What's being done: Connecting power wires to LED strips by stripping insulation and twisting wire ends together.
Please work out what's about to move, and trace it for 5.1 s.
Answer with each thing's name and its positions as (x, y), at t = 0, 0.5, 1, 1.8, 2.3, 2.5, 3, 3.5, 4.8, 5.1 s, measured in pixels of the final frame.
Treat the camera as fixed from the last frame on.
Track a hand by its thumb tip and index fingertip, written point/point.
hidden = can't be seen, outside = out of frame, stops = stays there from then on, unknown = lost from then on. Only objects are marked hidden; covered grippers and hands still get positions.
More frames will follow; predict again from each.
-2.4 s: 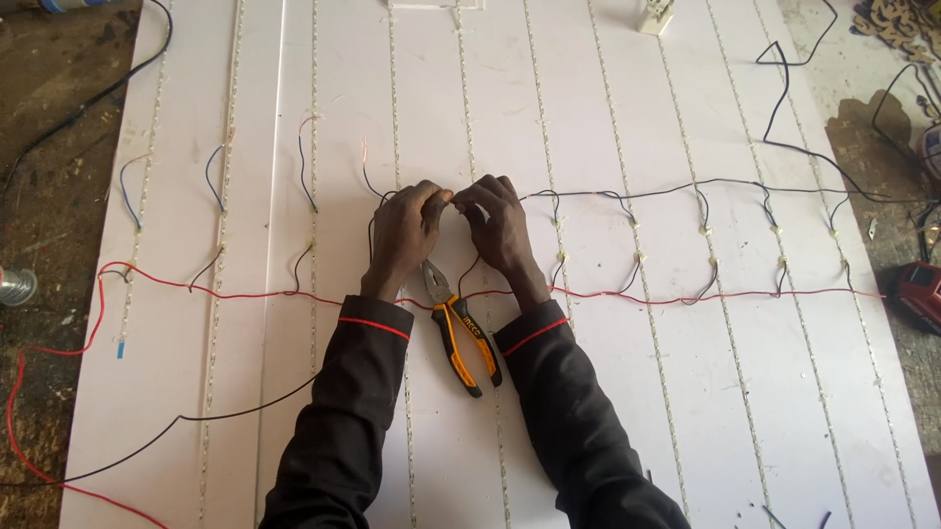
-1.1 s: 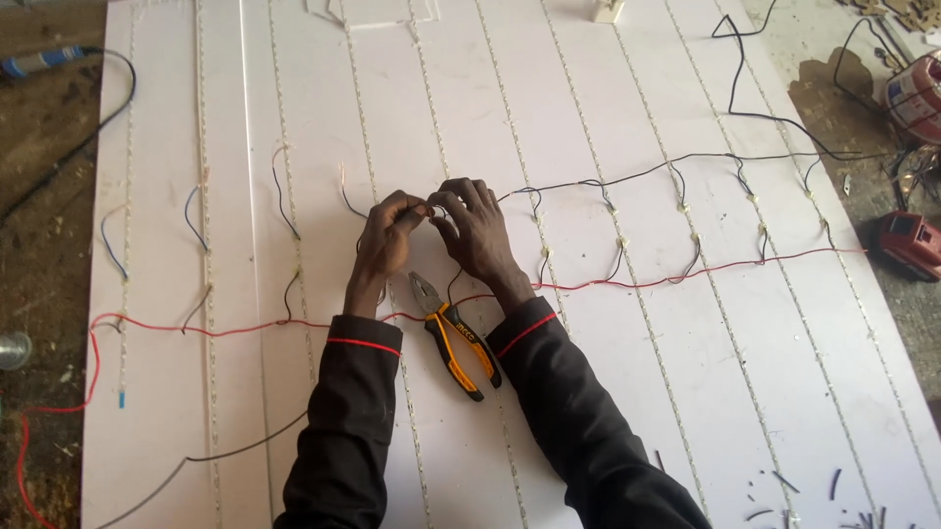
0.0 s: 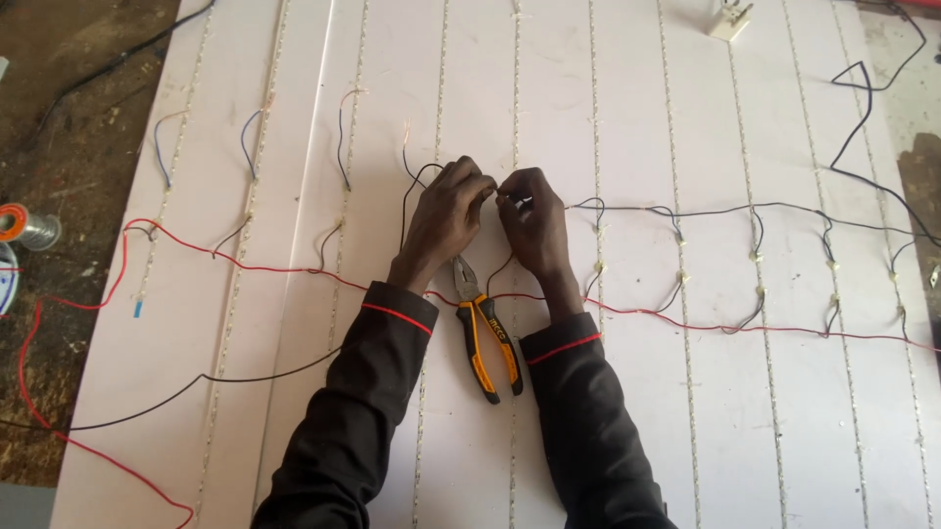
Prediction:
right hand: (503, 198)/(505, 186) (499, 199)/(491, 199) (504, 192)/(503, 196) (504, 196)/(499, 187) (506, 195)/(495, 196) (499, 207)/(498, 192) (503, 192)/(500, 193) (513, 182)/(513, 180) (505, 196)/(501, 197) (505, 194)/(504, 195)

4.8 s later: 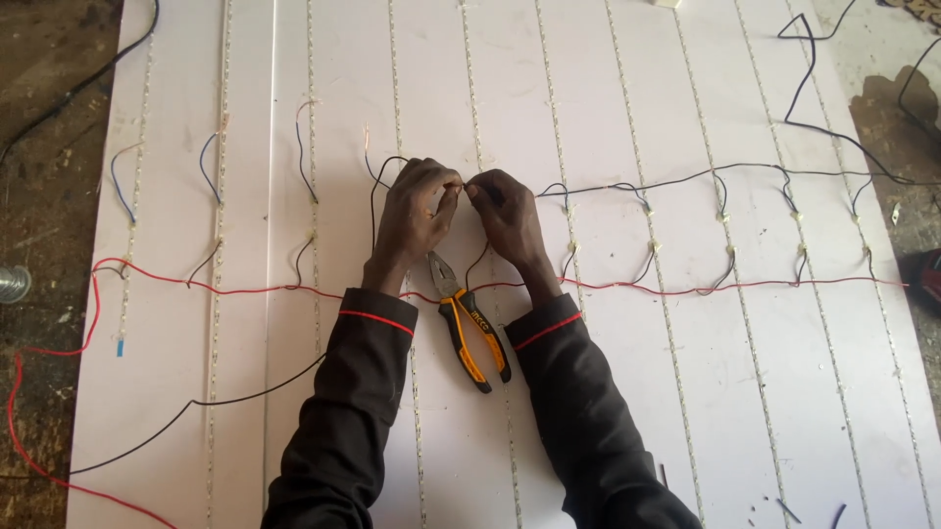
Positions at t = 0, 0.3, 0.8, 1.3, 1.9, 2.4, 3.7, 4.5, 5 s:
orange and black pliers: (463, 313) (463, 313) (463, 313) (463, 313) (463, 313) (463, 313) (379, 231) (360, 205) (379, 224)
long black wire: (463, 185) (467, 185) (457, 186) (475, 169) (437, 192) (417, 173) (387, 160) (354, 168) (362, 185)
short blue lead wire: hidden hidden (469, 193) (491, 197) (485, 193) (475, 193) stops
left hand: (455, 186)/(462, 191) (459, 186)/(465, 189) (445, 181)/(435, 194) (259, 190)/(229, 229) (380, 196)/(393, 187) (327, 195)/(337, 180) (331, 158)/(349, 163) (323, 163)/(335, 166) (332, 175)/(345, 180)
right hand: (471, 188)/(468, 189) (471, 186)/(470, 187) (466, 186)/(465, 185) (508, 180)/(507, 183) (488, 185)/(482, 184) (496, 201)/(489, 163) (361, 256)/(367, 202) (339, 221)/(348, 170) (363, 274)/(370, 209)

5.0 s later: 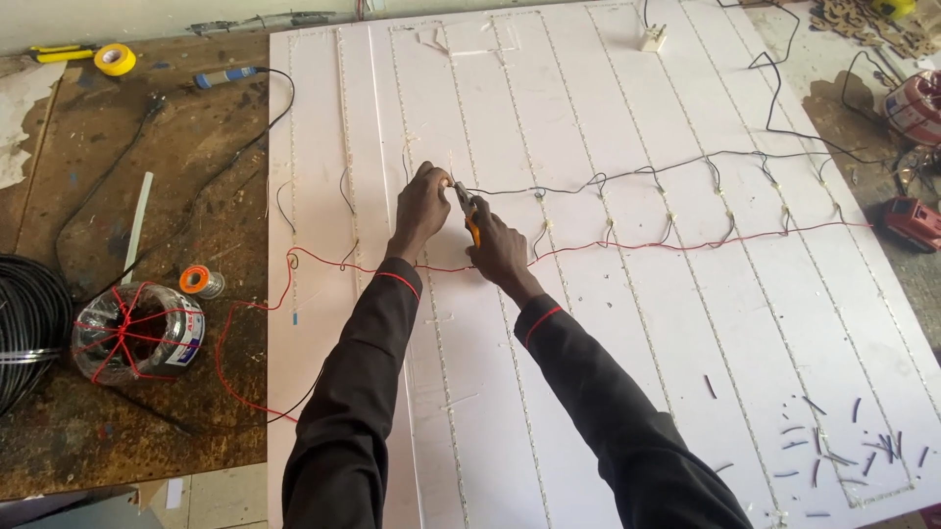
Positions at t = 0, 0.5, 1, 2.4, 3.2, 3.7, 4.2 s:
orange and black pliers: (472, 219) (490, 239) (515, 238) (458, 210) (458, 213) (473, 212) (467, 218)
left hand: (444, 183)/(451, 186) (425, 190)/(431, 189) (440, 194)/(451, 195) (447, 179)/(449, 186) (423, 155)/(440, 155) (434, 163)/(449, 162) (426, 166)/(444, 164)
right hand: (467, 254)/(472, 203) (501, 243)/(491, 224) (518, 246)/(508, 217) (441, 222)/(444, 201) (440, 216)/(439, 203) (454, 208)/(461, 201) (448, 229)/(450, 206)

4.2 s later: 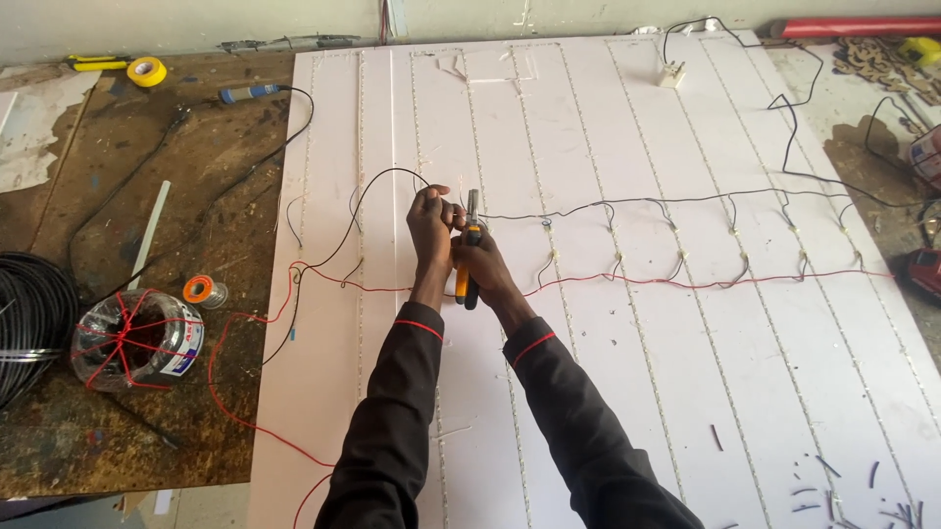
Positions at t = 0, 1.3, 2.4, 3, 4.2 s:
orange and black pliers: (470, 244) (479, 245) (443, 318) stops
long black wire: (469, 215) (466, 220) (460, 194) (453, 187) (458, 194)
left hand: (432, 191)/(449, 190) (437, 203)/(447, 196) (452, 197)/(453, 201) (444, 190)/(450, 193) (452, 201)/(455, 196)
right hand: (449, 255)/(453, 231) (465, 255)/(466, 231) (468, 252)/(468, 230) (473, 209)/(473, 206) (466, 204)/(462, 198)

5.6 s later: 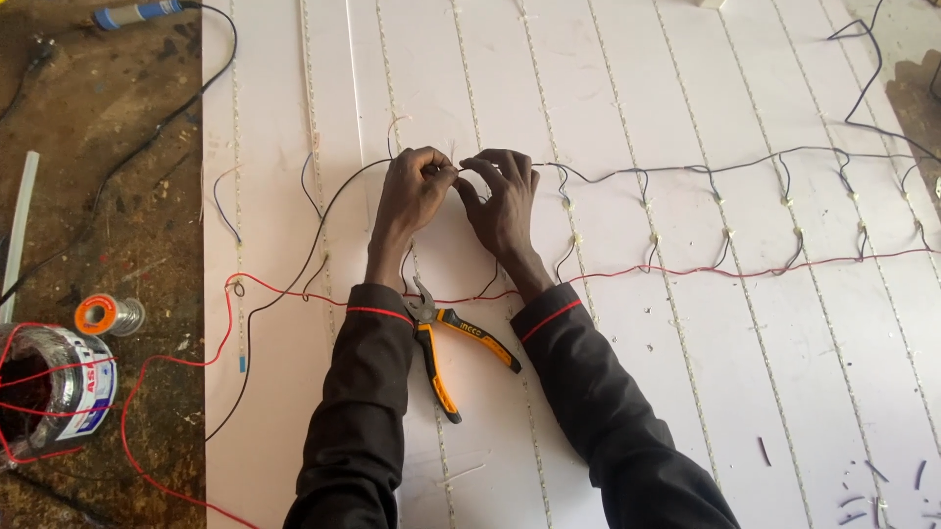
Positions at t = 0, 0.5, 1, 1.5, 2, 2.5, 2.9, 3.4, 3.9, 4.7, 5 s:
short blue lead wire: (456, 166) (456, 168) (452, 176) (478, 172) (472, 173) (466, 171) (455, 172) (456, 173) (468, 173) (460, 171) (466, 184)
left hand: (457, 177)/(455, 183) (453, 165)/(457, 176) (440, 172)/(442, 155) (456, 187)/(465, 139) (462, 172)/(462, 173) (457, 158)/(459, 166) (446, 160)/(448, 133) (449, 160)/(445, 149) (470, 180)/(469, 163) (452, 159)/(455, 163) (443, 191)/(464, 166)
right hand: (458, 182)/(462, 167) (457, 179)/(460, 171) (457, 178)/(457, 178) (471, 164)/(472, 159) (469, 168)/(471, 162) stops

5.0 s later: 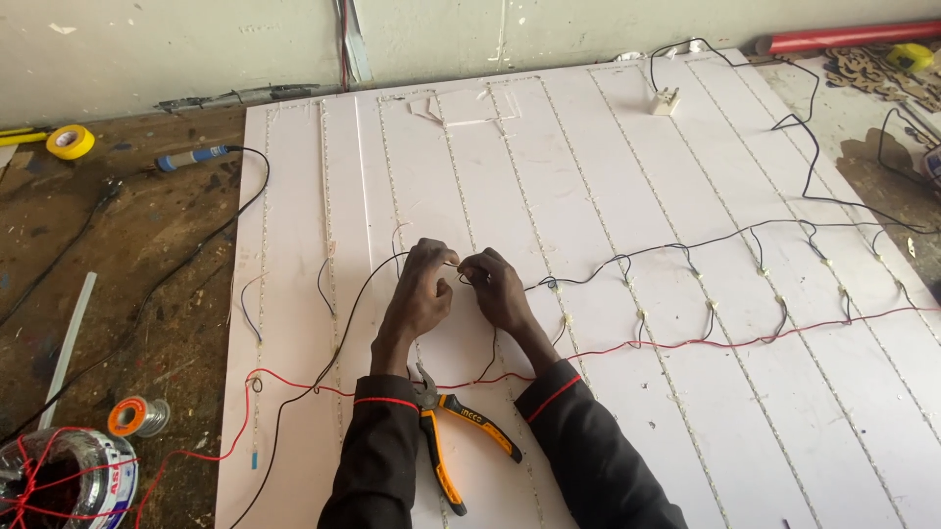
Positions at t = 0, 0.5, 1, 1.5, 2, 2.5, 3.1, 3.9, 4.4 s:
long black wire: (457, 266) (465, 265) (450, 278) (456, 279) (458, 278) (469, 278) (462, 287) (761, 196) (761, 196)
left hand: (442, 285)/(459, 262) (459, 261)/(460, 270) (442, 254)/(449, 253) (452, 258)/(461, 262) (452, 273)/(456, 280) (462, 282)/(471, 279) (450, 286)/(456, 294) outside outside
right hand: (464, 267)/(462, 266) (462, 268)/(463, 260) (458, 279)/(453, 279) (457, 301)/(458, 282) (457, 272)/(458, 277) (464, 255)/(463, 272) (476, 306)/(471, 284) (922, 413)/(899, 392) outside

